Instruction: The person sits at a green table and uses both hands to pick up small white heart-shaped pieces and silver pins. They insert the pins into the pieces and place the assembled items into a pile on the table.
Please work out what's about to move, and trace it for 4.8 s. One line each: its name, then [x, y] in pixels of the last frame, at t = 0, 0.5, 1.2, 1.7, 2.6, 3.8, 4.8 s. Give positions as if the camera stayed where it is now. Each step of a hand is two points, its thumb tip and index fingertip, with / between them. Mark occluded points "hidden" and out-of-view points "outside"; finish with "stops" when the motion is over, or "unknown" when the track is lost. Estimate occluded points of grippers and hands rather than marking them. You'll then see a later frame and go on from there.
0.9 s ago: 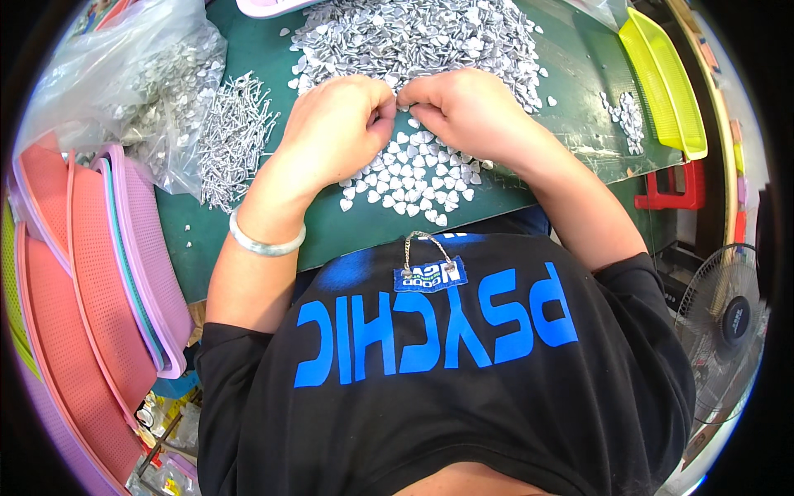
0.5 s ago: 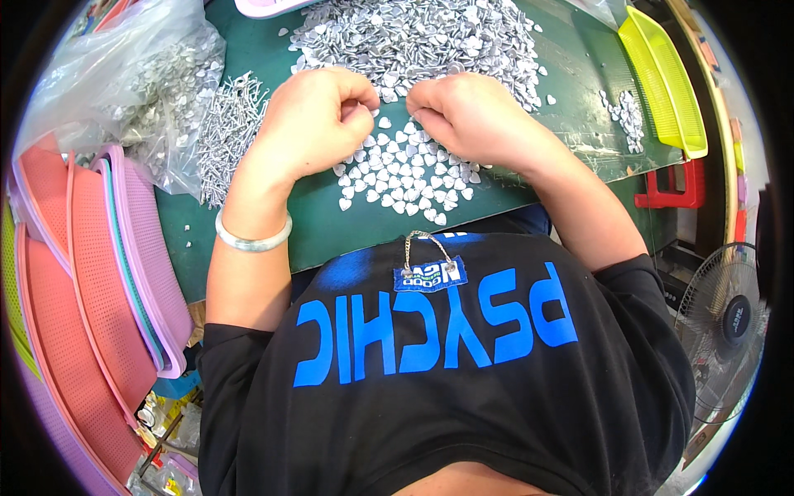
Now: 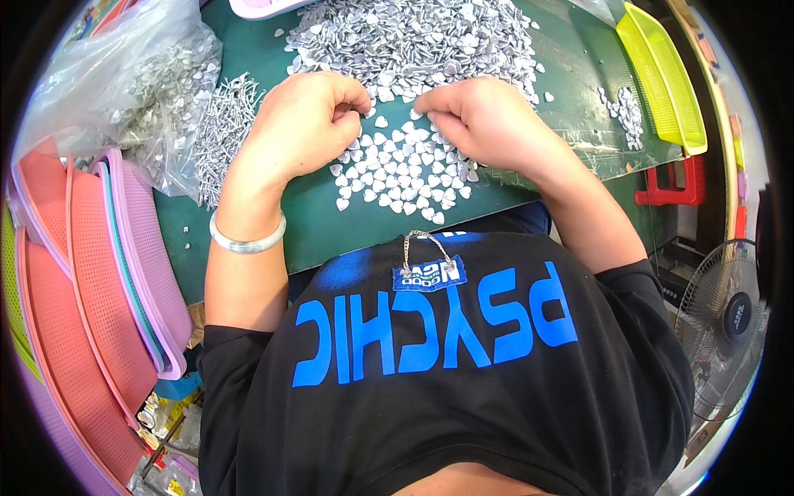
left hand: [346, 118]/[360, 106] [354, 122]/[365, 106] [338, 121]/[351, 105] [343, 123]/[363, 110] [378, 123]/[382, 114] [373, 121]/[396, 108] [376, 112]/[397, 98]
right hand: [436, 114]/[422, 106] [417, 138]/[394, 132] [401, 103]/[399, 102] [427, 108]/[418, 105] [420, 96]/[424, 96] [441, 132]/[424, 128] [442, 101]/[429, 97]

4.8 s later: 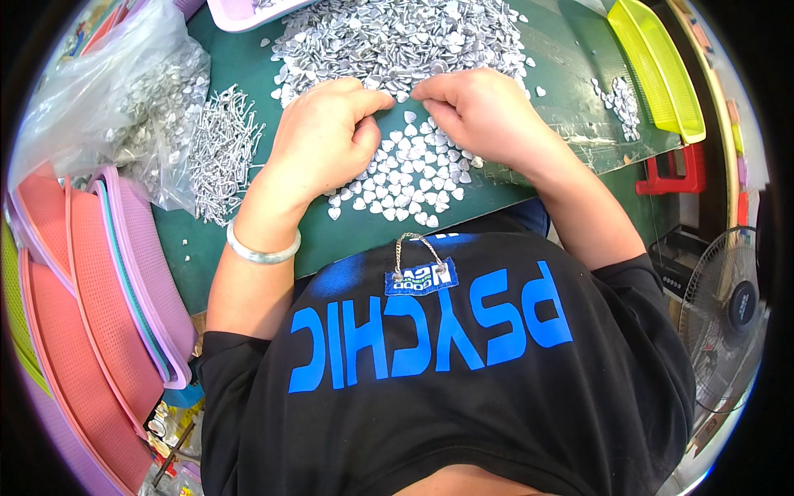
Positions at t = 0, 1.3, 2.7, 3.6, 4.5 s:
small white heart piece: [402, 95] [395, 124] hidden hidden hidden
left hand: [365, 117]/[386, 102] [374, 133]/[378, 128] [329, 98]/[339, 87] [357, 129]/[354, 116] [334, 120]/[344, 116]
right hand: [431, 102]/[418, 99] [420, 109]/[425, 111] [393, 95]/[392, 92] [383, 104]/[386, 97] [395, 115]/[395, 113]

